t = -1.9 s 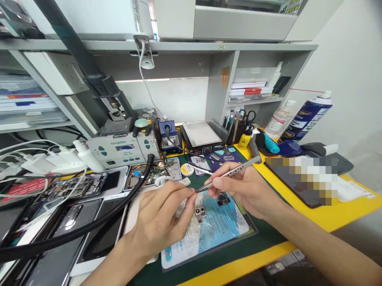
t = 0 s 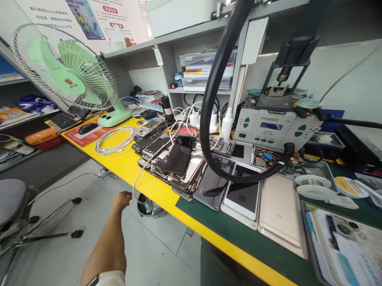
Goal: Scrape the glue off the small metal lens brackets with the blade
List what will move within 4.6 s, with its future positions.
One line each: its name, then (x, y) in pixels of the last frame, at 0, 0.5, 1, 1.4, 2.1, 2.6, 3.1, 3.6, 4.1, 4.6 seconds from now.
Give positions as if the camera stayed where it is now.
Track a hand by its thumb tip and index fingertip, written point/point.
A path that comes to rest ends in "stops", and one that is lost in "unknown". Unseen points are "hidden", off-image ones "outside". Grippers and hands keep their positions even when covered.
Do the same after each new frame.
left hand: (135, 190)/(132, 188) (132, 211)/(127, 212) (268, 264)/(302, 282) unknown

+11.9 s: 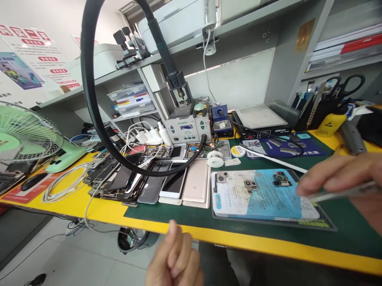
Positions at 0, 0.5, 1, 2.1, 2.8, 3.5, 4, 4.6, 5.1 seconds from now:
metal tweezers: hidden (263, 229) (241, 233) (227, 239) (247, 211) outside (317, 168) stops
wooden-handled scraper blade: (336, 153) (336, 153) (336, 153) (336, 153) (336, 153) (336, 153) hidden hidden (339, 160)

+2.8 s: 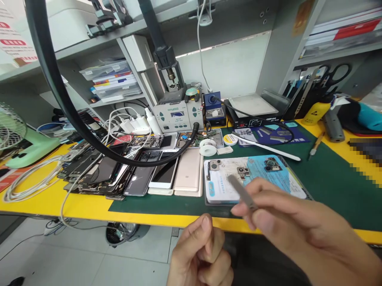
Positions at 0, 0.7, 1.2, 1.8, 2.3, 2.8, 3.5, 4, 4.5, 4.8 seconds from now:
metal tweezers: (245, 196) outside (305, 153) stops
wooden-handled scraper blade: (315, 147) (315, 147) hidden hidden (337, 147) (282, 150) (240, 153) (239, 159) (244, 154) (243, 155)
right hand: (252, 211)/(239, 220) (348, 131)/(329, 137) (310, 145)/(303, 144) (307, 146)/(310, 143) (312, 107)/(287, 105) (249, 154)/(235, 150) (254, 160)/(239, 146) (252, 162)/(240, 150) (255, 153)/(232, 153) (254, 150)/(233, 159)

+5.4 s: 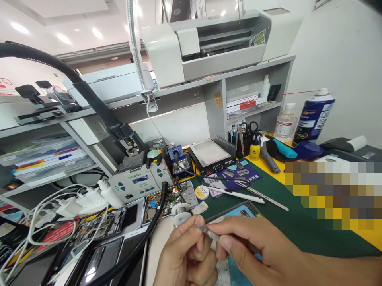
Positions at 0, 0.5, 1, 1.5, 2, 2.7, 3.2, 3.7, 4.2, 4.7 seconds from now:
wooden-handled scraper blade: (215, 236) (216, 238) (216, 237) (215, 242) (215, 243) (217, 244) (217, 245) (215, 239) (217, 242) (223, 232)
small metal lens bracket: (199, 226) (199, 227) (199, 227) (200, 232) (201, 233) (201, 234) (201, 234) (200, 230) (201, 232) (202, 234)
left hand: (198, 219)/(196, 249) (200, 219)/(196, 252) (199, 218)/(197, 252) (200, 218)/(198, 253) (200, 219)/(199, 252) (203, 220)/(200, 254) (200, 217)/(198, 255) (199, 220)/(198, 258) (200, 220)/(195, 258) (200, 225)/(196, 261)
right hand: (231, 241)/(211, 248) (230, 238)/(208, 238) (230, 240)/(206, 235) (232, 245)/(206, 240) (235, 248)/(206, 239) (236, 245)/(208, 238) (235, 248)/(210, 235) (232, 246)/(208, 235) (238, 247)/(211, 234) (239, 236)/(217, 228)

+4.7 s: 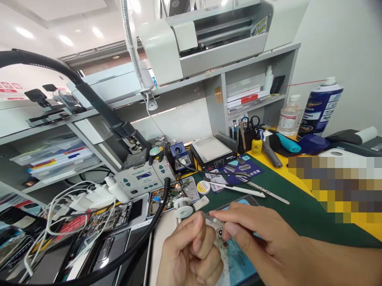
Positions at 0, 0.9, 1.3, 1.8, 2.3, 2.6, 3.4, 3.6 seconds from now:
wooden-handled scraper blade: (220, 223) (219, 236) (221, 231) (222, 228) (222, 222) (223, 222) stops
small metal lens bracket: (201, 225) (203, 228) (208, 226) (216, 224) (184, 210) (202, 216) (199, 214) (207, 214)
left hand: (198, 216)/(195, 249) (203, 218)/(199, 247) (192, 208)/(195, 231) (219, 221)/(217, 225) (182, 205)/(183, 211) (208, 212)/(204, 212) (197, 206)/(198, 220) (210, 215)/(207, 217)
right hand: (235, 227)/(213, 219) (235, 237)/(212, 228) (234, 233)/(213, 227) (231, 232)/(214, 230) (227, 223)/(218, 229) (224, 214)/(220, 232) (224, 220)/(217, 221) (225, 222)/(219, 222)

